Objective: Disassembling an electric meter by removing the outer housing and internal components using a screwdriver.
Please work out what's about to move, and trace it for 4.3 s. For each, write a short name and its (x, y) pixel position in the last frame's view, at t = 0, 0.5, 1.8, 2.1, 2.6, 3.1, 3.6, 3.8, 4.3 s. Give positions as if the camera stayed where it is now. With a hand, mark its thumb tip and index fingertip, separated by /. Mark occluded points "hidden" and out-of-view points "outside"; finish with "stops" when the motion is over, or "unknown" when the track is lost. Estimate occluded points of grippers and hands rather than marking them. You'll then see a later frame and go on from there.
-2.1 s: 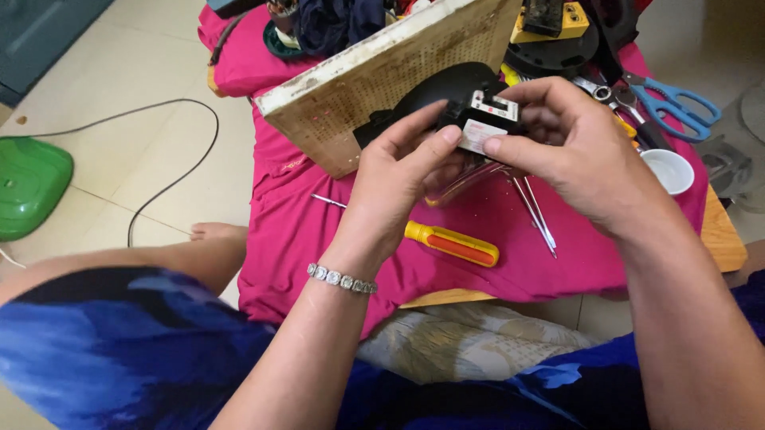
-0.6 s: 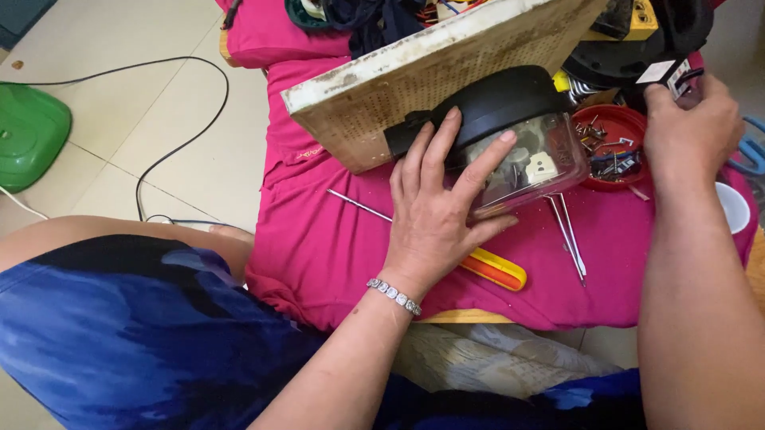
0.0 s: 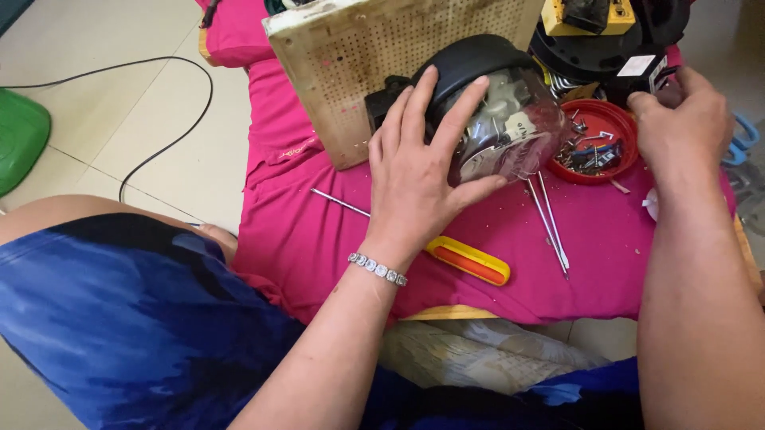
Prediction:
domed electric meter on perforated board: (430, 78) (432, 77) (421, 81) (415, 72) (412, 72) (415, 74) (411, 69) (407, 68) (399, 68)
left hand: (501, 187)/(480, 84) (501, 188)/(478, 87) (317, 111)/(303, 86) (307, 102)/(292, 78) (302, 101)/(284, 73) (307, 103)/(285, 69) (304, 103)/(280, 70) (330, 103)/(272, 68) (360, 108)/(268, 69)
right hand: (647, 104)/(661, 77) (652, 94)/(669, 72) (531, 129)/(523, 112) (513, 126)/(528, 104) (523, 126)/(531, 97) (548, 128)/(520, 114) (534, 121)/(521, 97) (529, 114)/(514, 90) (527, 116)/(551, 100)

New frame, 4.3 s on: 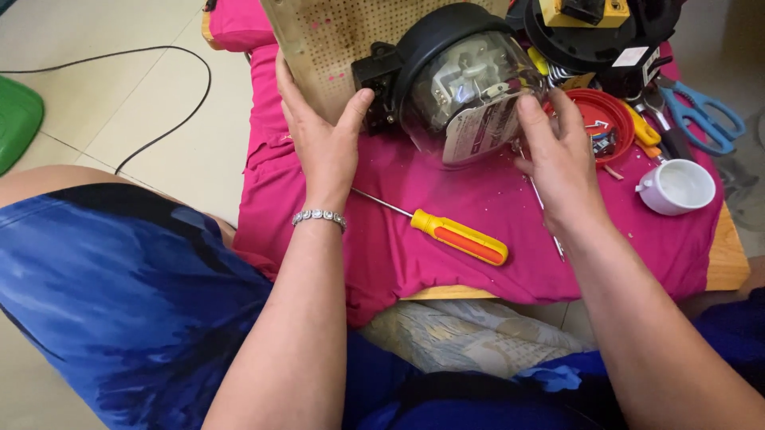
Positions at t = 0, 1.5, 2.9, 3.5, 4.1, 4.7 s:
screwdriver with yellow and orange handle: (418, 219) (498, 201) (481, 234) (483, 238) (480, 229) (474, 231)
right hand: (530, 101)/(553, 90) (530, 243)/(517, 239) (525, 257)/(479, 275) (497, 276)/(499, 285) (484, 266)/(493, 269) (473, 269)/(489, 251)

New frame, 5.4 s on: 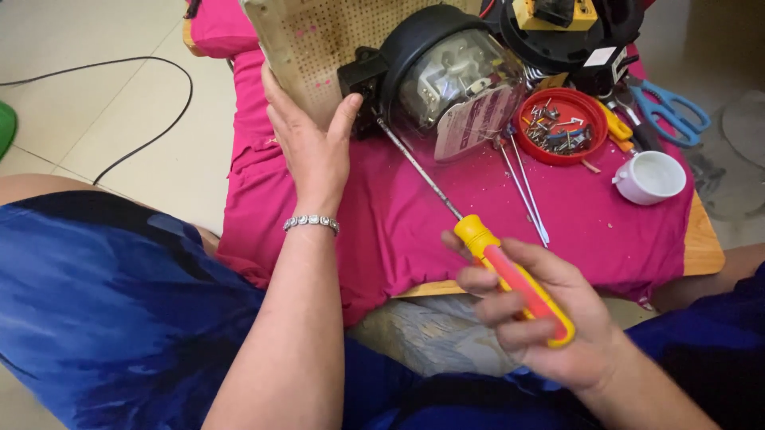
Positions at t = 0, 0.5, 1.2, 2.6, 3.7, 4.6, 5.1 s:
left hand: (357, 97)/(267, 66) (357, 99)/(267, 67) (357, 102)/(267, 72) (371, 124)/(266, 67) stops
right hand: (500, 249)/(447, 241) (507, 249)/(447, 253) (468, 277)/(484, 240) (507, 251)/(457, 244) (502, 252)/(443, 255) (478, 272)/(491, 240) (487, 265)/(473, 237)

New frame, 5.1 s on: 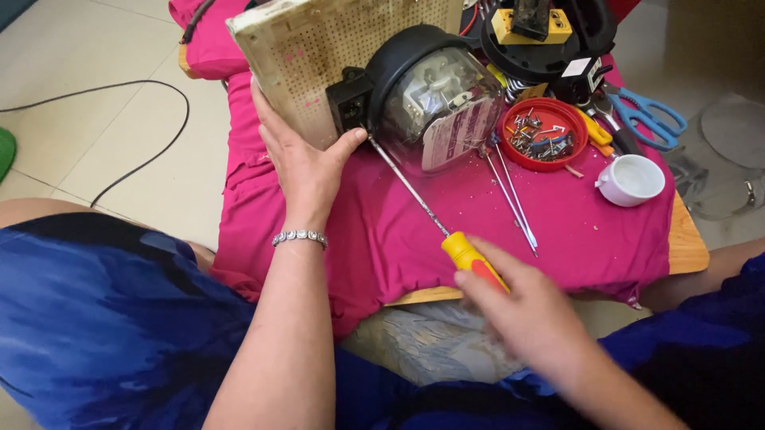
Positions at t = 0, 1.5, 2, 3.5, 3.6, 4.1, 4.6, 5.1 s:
screwdriver with yellow and orange handle: (451, 240) (452, 235) (450, 238) (463, 235) (465, 232) (469, 230) (459, 238) (457, 236)
right hand: (473, 271)/(460, 245) (497, 254)/(444, 254) (499, 255)/(445, 264) (475, 274)/(483, 234) (483, 268)/(481, 236) (481, 272)/(485, 228) (471, 285)/(480, 249) (477, 272)/(465, 252)

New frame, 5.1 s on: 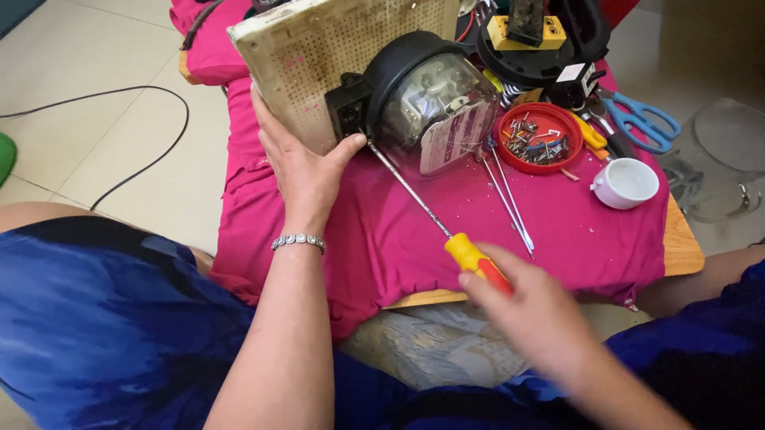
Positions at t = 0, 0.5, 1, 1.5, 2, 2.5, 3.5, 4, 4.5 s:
right hand: (475, 277)/(462, 256) (470, 282)/(463, 260) (481, 275)/(466, 262) (489, 264)/(463, 255) (480, 269)/(461, 273) (463, 276)/(448, 268) (449, 283)/(459, 254) (465, 273)/(467, 255) (467, 277)/(475, 246)

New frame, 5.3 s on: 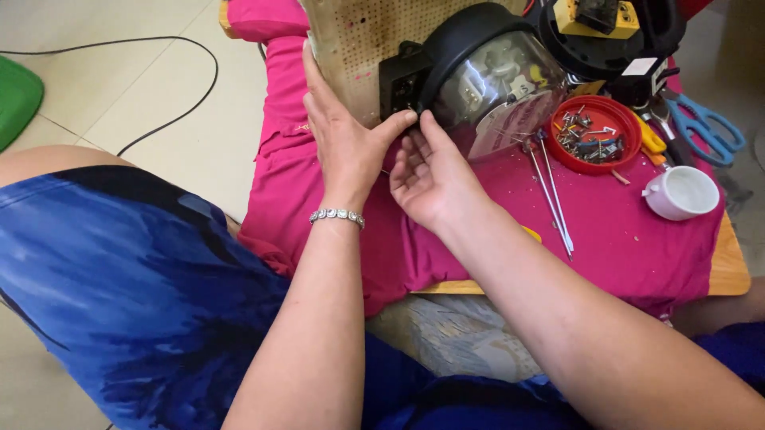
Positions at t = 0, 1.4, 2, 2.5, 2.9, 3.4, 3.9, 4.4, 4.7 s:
left hand: (408, 118)/(303, 50) (408, 120)/(305, 53) (414, 119)/(308, 53) (414, 117)/(312, 61) (418, 115)/(316, 72) (409, 88)/(314, 72) (402, 95)/(309, 69) (401, 95)/(312, 65) (393, 84)/(306, 51)
right hand: (428, 113)/(412, 131) (618, 110)/(631, 117) (610, 80)/(589, 94) (593, 75)/(528, 94) (597, 78)/(517, 90) (582, 87)/(531, 91) (565, 84)/(542, 74) (591, 79)/(521, 91) (579, 83)/(532, 91)

